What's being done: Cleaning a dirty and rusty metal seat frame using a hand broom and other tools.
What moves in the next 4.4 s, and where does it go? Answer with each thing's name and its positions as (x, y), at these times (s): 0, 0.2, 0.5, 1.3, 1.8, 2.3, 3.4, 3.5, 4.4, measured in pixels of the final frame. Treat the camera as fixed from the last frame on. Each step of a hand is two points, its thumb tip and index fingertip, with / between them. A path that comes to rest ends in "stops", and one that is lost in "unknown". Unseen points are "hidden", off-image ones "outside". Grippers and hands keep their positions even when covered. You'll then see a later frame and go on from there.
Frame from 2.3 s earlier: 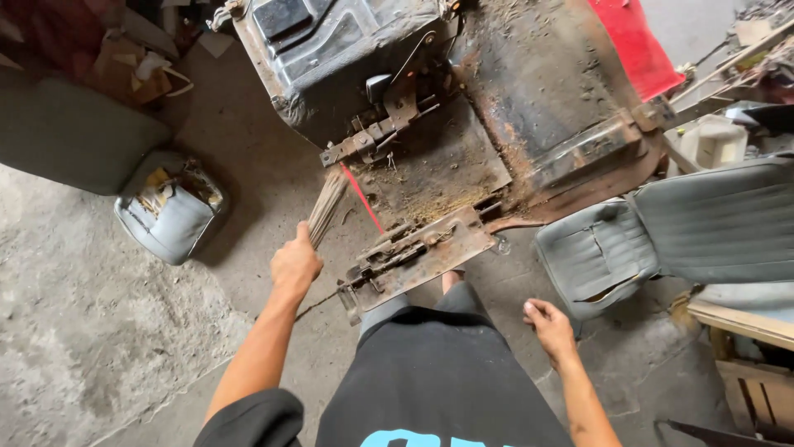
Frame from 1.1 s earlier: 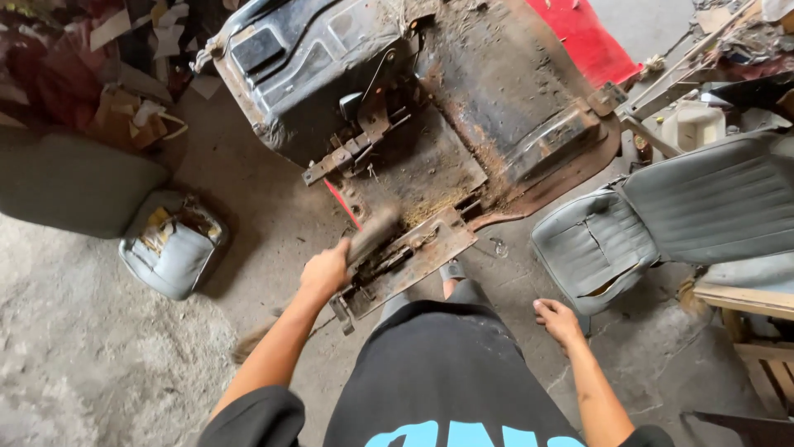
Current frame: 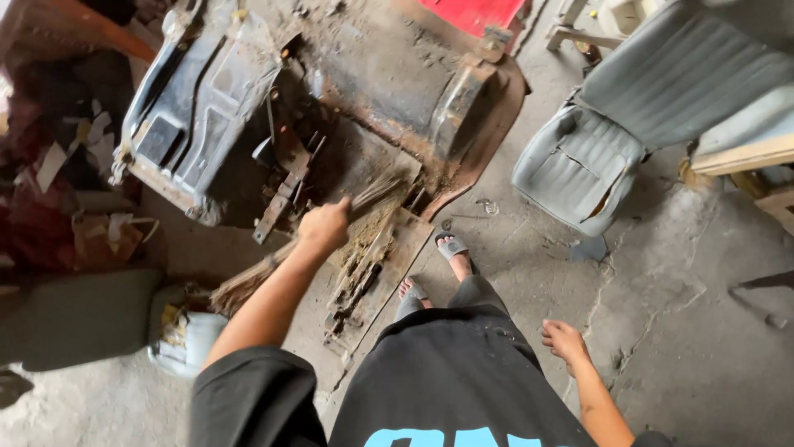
brown stick hand broom: (310, 242) (236, 231) (286, 238) (270, 247) (240, 245) (205, 249) (223, 301) (247, 298) (240, 306)
left hand: (328, 230)/(344, 215) (305, 239)/(304, 230) (331, 232)/(337, 214) (324, 222)/(309, 234) (300, 257)/(301, 248) (282, 250)/(284, 241) (282, 265)/(290, 256) (293, 264)/(299, 253) (288, 275)/(293, 264)
right hand: (547, 322)/(547, 325) (557, 330)/(558, 335) (555, 325)/(558, 329) (562, 328)/(565, 331) (555, 328)/(559, 331) (548, 330)/(551, 333) (539, 322)/(544, 325) (537, 322)/(542, 324) (540, 331)/(546, 334)

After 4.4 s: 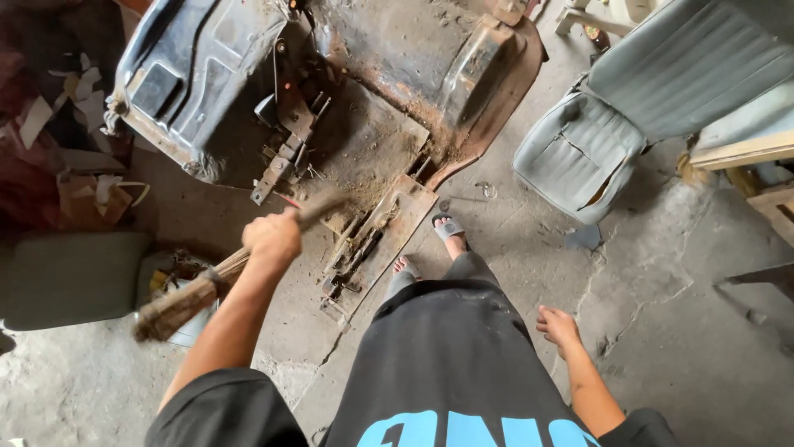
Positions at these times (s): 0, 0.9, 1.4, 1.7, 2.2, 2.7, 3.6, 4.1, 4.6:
brown stick hand broom: (238, 264) (265, 367) (337, 375) (380, 379) (400, 357) (386, 360) (314, 265) (283, 259) (305, 238)
left hand: (288, 236)/(294, 225) (279, 343)/(253, 339) (337, 349)/(320, 361) (376, 355)/(365, 381) (395, 334)/(388, 361) (379, 338)/(360, 365) (333, 312)/(225, 323) (258, 224)/(220, 242) (276, 196)/(254, 212)
right hand: (538, 306)/(541, 310) (536, 259)/(542, 260) (329, 224)/(323, 219) (300, 274)/(307, 273) (319, 275)/(324, 273) (313, 232)/(302, 221) (336, 226)/(338, 224) (308, 230)/(317, 232) (324, 233)/(318, 224)

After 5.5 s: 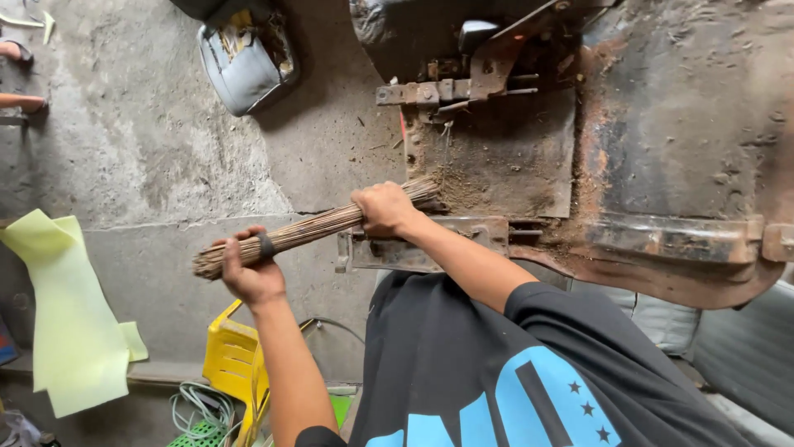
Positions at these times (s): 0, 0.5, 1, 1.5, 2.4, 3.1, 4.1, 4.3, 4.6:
brown stick hand broom: (316, 227) (311, 223) (299, 227) (330, 222) (332, 248) (371, 274) (436, 251) (378, 272) (331, 281)
left hand: (230, 243)/(220, 244) (237, 242)/(221, 241) (233, 259)/(213, 254) (266, 263)/(243, 251) (342, 281)/(290, 243) (400, 293)/(375, 283) (467, 245)/(451, 227) (412, 246)/(395, 231) (359, 258)/(337, 248)
right hand: (363, 227)/(363, 211) (376, 209)/(367, 194) (371, 194)/(361, 181) (378, 192)/(377, 186) (402, 219)/(392, 202) (397, 238)/(388, 196) (584, 84)/(622, 41) (554, 25)/outside (546, 8)/(568, 14)

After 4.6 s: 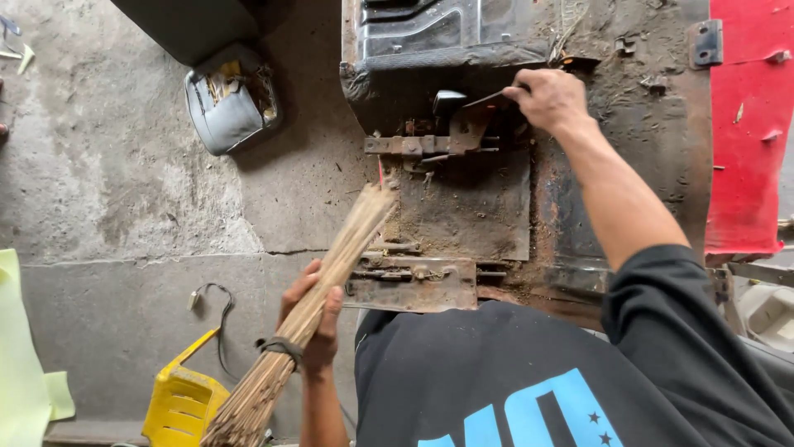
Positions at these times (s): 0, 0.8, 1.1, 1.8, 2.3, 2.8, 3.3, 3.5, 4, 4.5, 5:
brown stick hand broom: (310, 310) (339, 275) (316, 281) (293, 235) (307, 213) (464, 296) (482, 335) (485, 305) (475, 313) (442, 344) (470, 405)
left hand: (338, 290)/(318, 279) (368, 258)/(361, 250) (341, 261)/(330, 252) (322, 207)/(309, 204) (331, 196)/(318, 191) (490, 280)/(484, 262) (524, 332)/(522, 308) (509, 311)/(507, 284) (501, 319)/(499, 297) (479, 371)/(482, 345) (492, 415)/(491, 389)
right hand: (503, 88)/(521, 93) (555, 109)/(570, 83) (639, 128)/(659, 109) (674, 168)/(710, 162) (676, 167)/(710, 163) (677, 164)/(709, 161) (732, 188)/(744, 179) (786, 312)/outside (454, 438)/(461, 437) outside outside

